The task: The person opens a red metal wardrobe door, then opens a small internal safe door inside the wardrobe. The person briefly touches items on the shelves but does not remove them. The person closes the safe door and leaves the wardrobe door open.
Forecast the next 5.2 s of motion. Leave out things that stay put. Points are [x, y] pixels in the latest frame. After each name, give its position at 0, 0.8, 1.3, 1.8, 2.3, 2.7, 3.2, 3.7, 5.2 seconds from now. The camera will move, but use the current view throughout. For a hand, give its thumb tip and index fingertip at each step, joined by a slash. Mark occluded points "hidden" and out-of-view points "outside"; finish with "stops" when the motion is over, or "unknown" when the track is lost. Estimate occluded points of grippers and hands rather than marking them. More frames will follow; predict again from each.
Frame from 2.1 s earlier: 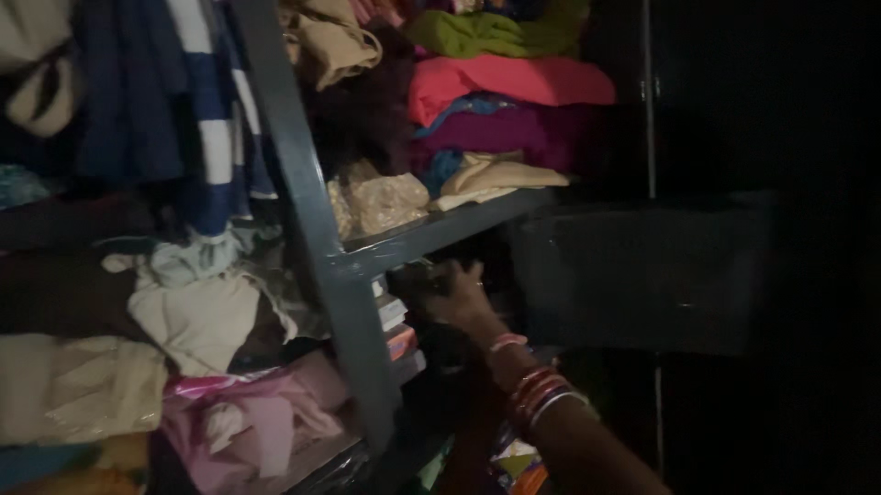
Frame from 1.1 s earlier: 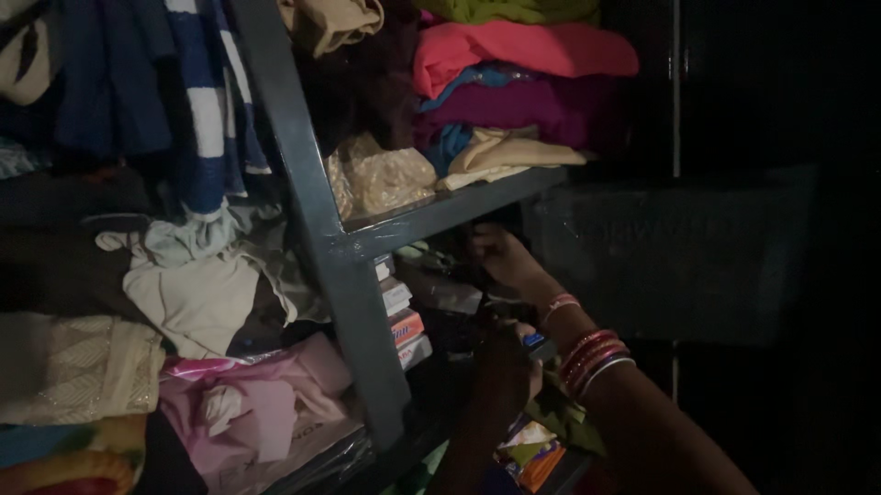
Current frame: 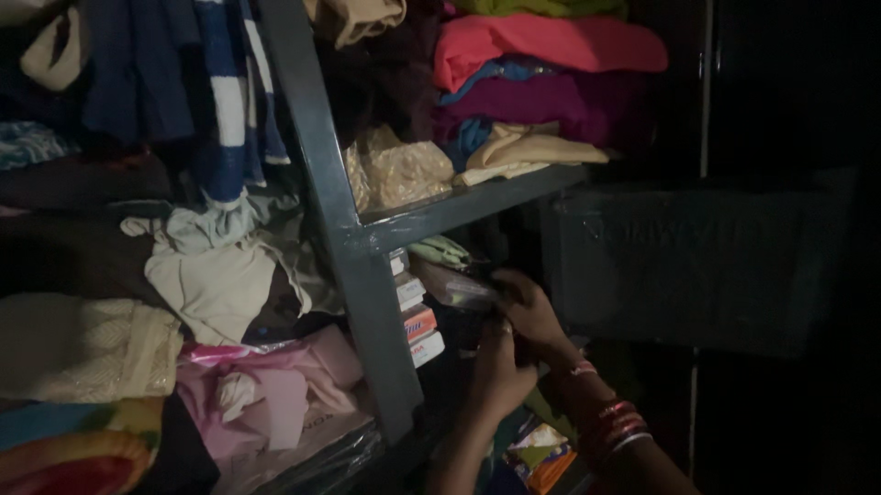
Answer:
small dark metal safe door: [691, 267] [691, 267] [691, 267] [691, 267] [691, 267] [691, 267] [691, 267] [691, 267] [708, 289]
clear plastic box: [457, 286] [460, 259] [455, 260] [443, 284] [452, 293] stops
left hand: [535, 364]/[518, 325] [514, 366]/[499, 333] [517, 364]/[494, 325] [514, 359]/[492, 323] [520, 366]/[490, 318] [510, 355]/[489, 314] [524, 340]/[509, 308] [490, 291]/[483, 267] [475, 330]/[475, 280]
right hand: [497, 296]/[497, 273] [507, 268]/[510, 258] [499, 264]/[501, 250] [471, 300]/[471, 280] [505, 291]/[507, 246] [487, 278]/[496, 270] [498, 257]/[507, 271] [508, 256]/[511, 256] [635, 235]/[631, 205]

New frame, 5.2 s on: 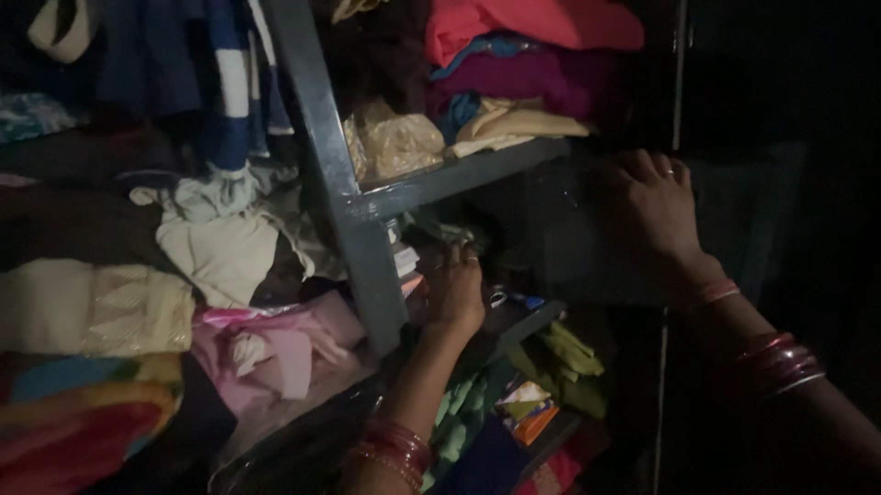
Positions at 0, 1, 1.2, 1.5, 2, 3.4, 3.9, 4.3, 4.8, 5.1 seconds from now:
small dark metal safe door: [658, 231] [639, 218] [644, 220] [653, 215] [655, 228] [646, 245] [644, 235] [650, 234] [642, 246] [634, 250]
left hand: [467, 289]/[467, 245] [468, 333]/[469, 316] [466, 331]/[467, 325] [471, 331]/[478, 321] [473, 341]/[476, 330] [473, 342]/[484, 316] [511, 337]/[505, 293] [627, 180]/[640, 136] [651, 191]/[655, 181] [628, 194]/[637, 183]
right hand: [604, 197]/[600, 171] [621, 203]/[616, 153] [648, 206]/[652, 166] [655, 205]/[659, 174] [653, 213]/[667, 167] [600, 238]/[609, 207] [660, 169]/[687, 144] [670, 173]/[686, 158] [650, 181]/[678, 174] [633, 173]/[673, 175]

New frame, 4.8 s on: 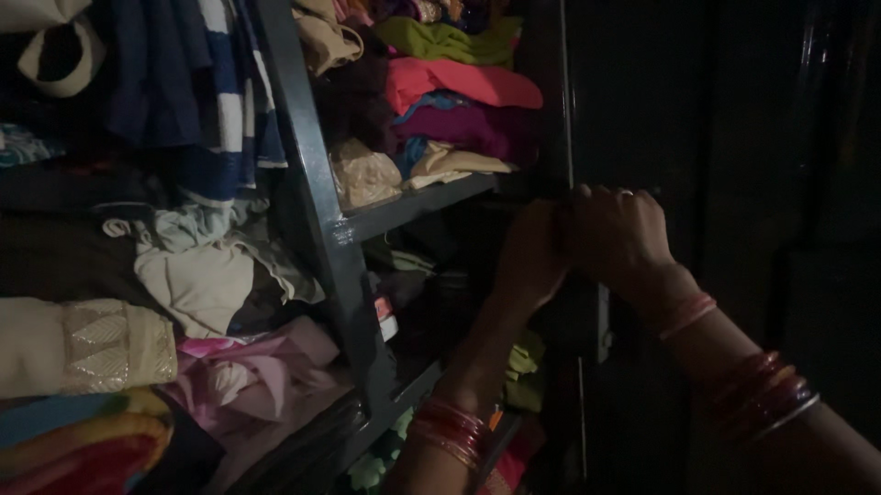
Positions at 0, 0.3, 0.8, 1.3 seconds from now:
small dark metal safe door: [562, 282] [555, 285] [557, 275] [540, 285]
left hand: [564, 231]/[565, 222] [544, 233]/[551, 223] [534, 218]/[525, 239] [526, 224]/[522, 212]
right hand: [562, 222]/[584, 215] [547, 217]/[580, 217] [558, 225]/[559, 223] [540, 242]/[537, 214]

